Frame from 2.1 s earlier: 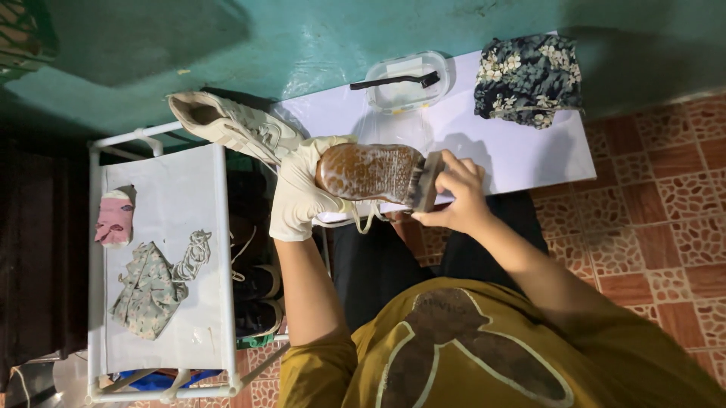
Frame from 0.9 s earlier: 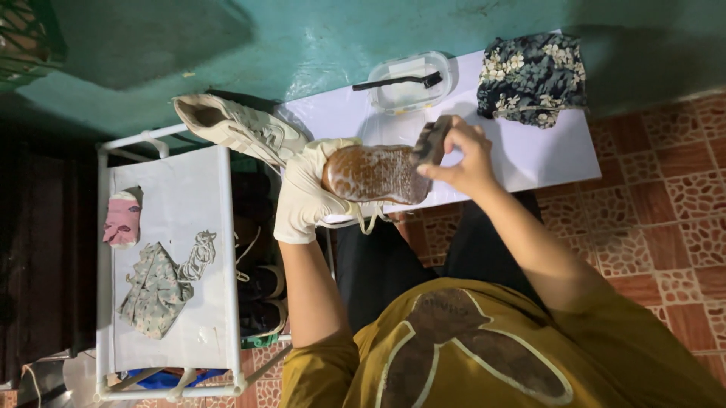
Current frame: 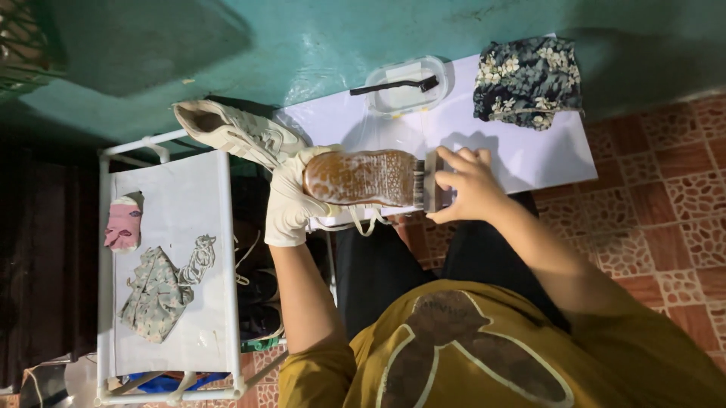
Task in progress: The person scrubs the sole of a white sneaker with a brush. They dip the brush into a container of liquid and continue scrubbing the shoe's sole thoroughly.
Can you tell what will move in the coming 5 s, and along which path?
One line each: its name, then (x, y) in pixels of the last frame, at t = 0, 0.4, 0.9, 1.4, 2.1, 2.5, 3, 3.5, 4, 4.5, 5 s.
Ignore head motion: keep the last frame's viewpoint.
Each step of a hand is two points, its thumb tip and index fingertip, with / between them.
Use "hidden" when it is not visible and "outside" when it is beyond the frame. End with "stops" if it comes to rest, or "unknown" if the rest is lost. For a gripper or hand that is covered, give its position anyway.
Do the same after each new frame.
white sneaker with brown sole: (361, 179) (358, 173) (357, 174) (354, 176) (355, 177) (358, 177) (363, 183) (365, 187) (379, 189) (384, 192) (389, 194)
block scrubbing brush: (427, 182) (432, 177) (431, 174) (427, 173) (419, 179) (425, 174) (444, 172) (430, 175) (432, 157) (435, 156) (435, 152)
left hand: (347, 214)/(337, 151) (341, 205)/(332, 141) (340, 205)/(333, 142) (342, 206)/(333, 144) (342, 209)/(335, 150) (347, 209)/(337, 149) (351, 217)/(339, 154) (351, 221)/(343, 160) (362, 225)/(358, 162) (373, 227)/(374, 167) (381, 230)/(382, 170)
right hand: (429, 210)/(450, 186) (430, 209)/(451, 186) (431, 205)/(452, 184) (425, 201)/(448, 183) (418, 209)/(443, 186) (425, 206)/(449, 184) (437, 205)/(464, 187) (423, 202)/(447, 170) (425, 161)/(439, 143) (432, 145)/(444, 135) (433, 139)/(443, 131)

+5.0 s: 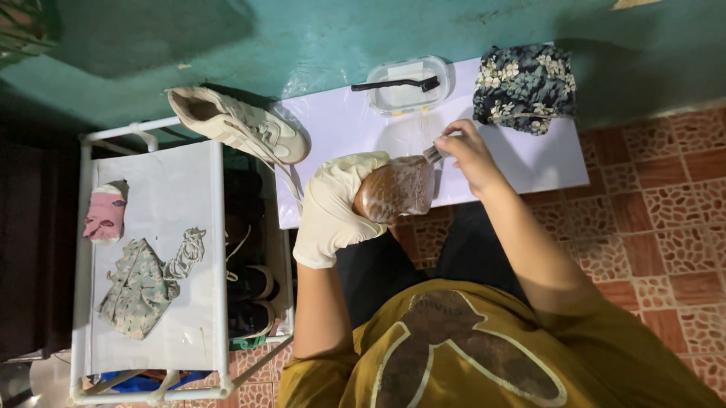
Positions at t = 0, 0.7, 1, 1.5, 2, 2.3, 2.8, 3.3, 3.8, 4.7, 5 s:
white sneaker with brown sole: (395, 188) (396, 188) (397, 188) (400, 188) (384, 186) (371, 184) (369, 183) (369, 180) (369, 179) (372, 176) (370, 185)
block scrubbing brush: (437, 151) (434, 152) (430, 149) (434, 150) (432, 155) (425, 178) (423, 190) (427, 193) (431, 197) (439, 186) (472, 163)
left hand: (385, 225)/(389, 164) (385, 220)/(393, 163) (391, 223)/(394, 167) (394, 222)/(396, 163) (370, 220)/(359, 159) (359, 220)/(349, 157) (358, 217)/(349, 155) (358, 216)/(347, 151) (356, 211)/(342, 148) (359, 212)/(346, 148) (353, 222)/(337, 161)
right hand: (436, 137)/(445, 130) (430, 140)/(441, 134) (426, 140)/(432, 133) (431, 140)/(439, 125) (413, 162)/(435, 132) (411, 198)/(425, 151) (410, 216)/(426, 171) (417, 218)/(431, 172) (426, 227)/(430, 177) (433, 217)/(438, 162) (462, 191)/(483, 134)

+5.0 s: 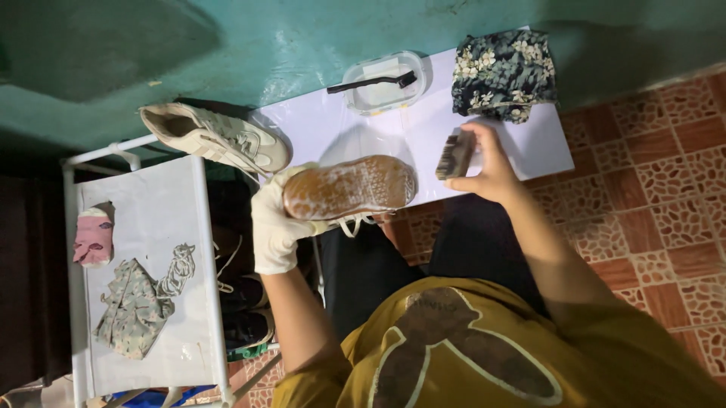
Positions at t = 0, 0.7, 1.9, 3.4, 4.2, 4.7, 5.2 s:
block scrubbing brush: (455, 155) (418, 188) (421, 183) (419, 186) (424, 172) (420, 192) (424, 195)
left hand: (336, 228)/(314, 168) (322, 213)/(300, 155) (337, 214)/(321, 149) (343, 217)/(324, 153) (332, 220)/(315, 160) (332, 218)/(314, 157) (326, 215)/(308, 154)
right hand: (448, 185)/(464, 124) (423, 221)/(406, 172) (423, 217)/(416, 159) (424, 220)/(409, 162) (427, 206)/(414, 144) (428, 226)/(414, 174) (433, 229)/(415, 174)

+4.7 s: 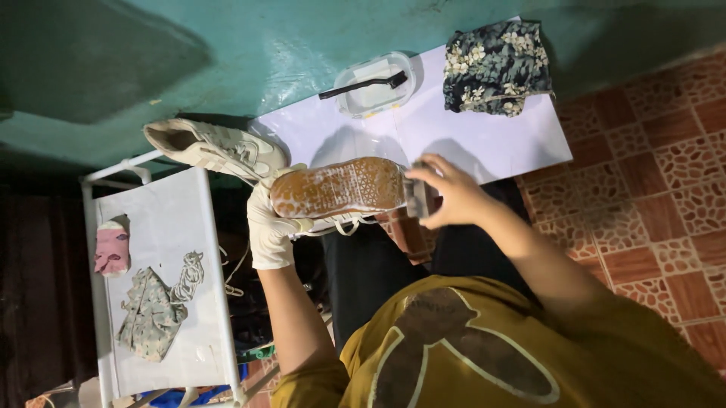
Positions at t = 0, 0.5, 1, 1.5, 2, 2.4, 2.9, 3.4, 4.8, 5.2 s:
block scrubbing brush: (416, 195) (420, 198) (415, 185) (410, 182) (410, 181) (410, 169) (408, 170) (404, 175) (406, 174) (403, 191)
left hand: (324, 226)/(304, 168) (319, 222)/(298, 165) (323, 229)/(302, 171) (325, 225)/(304, 166) (329, 227)/(308, 165) (329, 223)/(309, 160) (330, 222)/(310, 159) (338, 230)/(319, 166) stops
right hand: (427, 228)/(409, 177) (431, 231)/(409, 177) (417, 218)/(408, 161) (415, 215)/(402, 162) (410, 216)/(409, 162) (407, 199)/(411, 148) (407, 201)/(407, 148) (403, 205)/(404, 151) (403, 205)/(409, 146) (399, 227)/(396, 174)

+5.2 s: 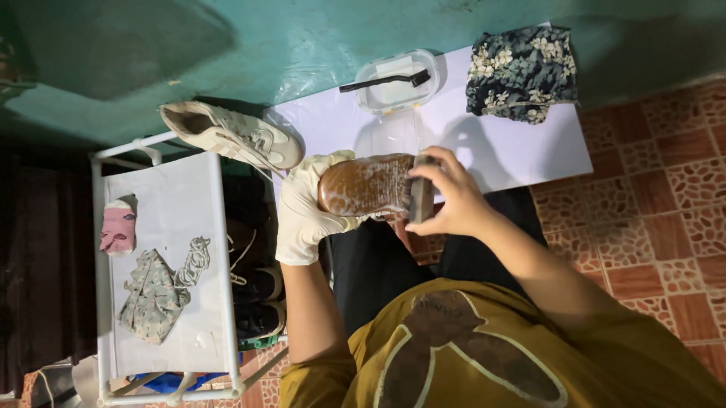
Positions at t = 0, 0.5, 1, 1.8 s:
block scrubbing brush: (420, 192) (421, 185) (426, 177) (428, 175)
left hand: (356, 221)/(346, 159) (357, 227)/(351, 163) (362, 225)/(359, 164) (375, 228)/(374, 166)
right hand: (412, 228)/(414, 173) (411, 217)/(420, 160) (416, 205)/(431, 151) (414, 204)/(433, 144)

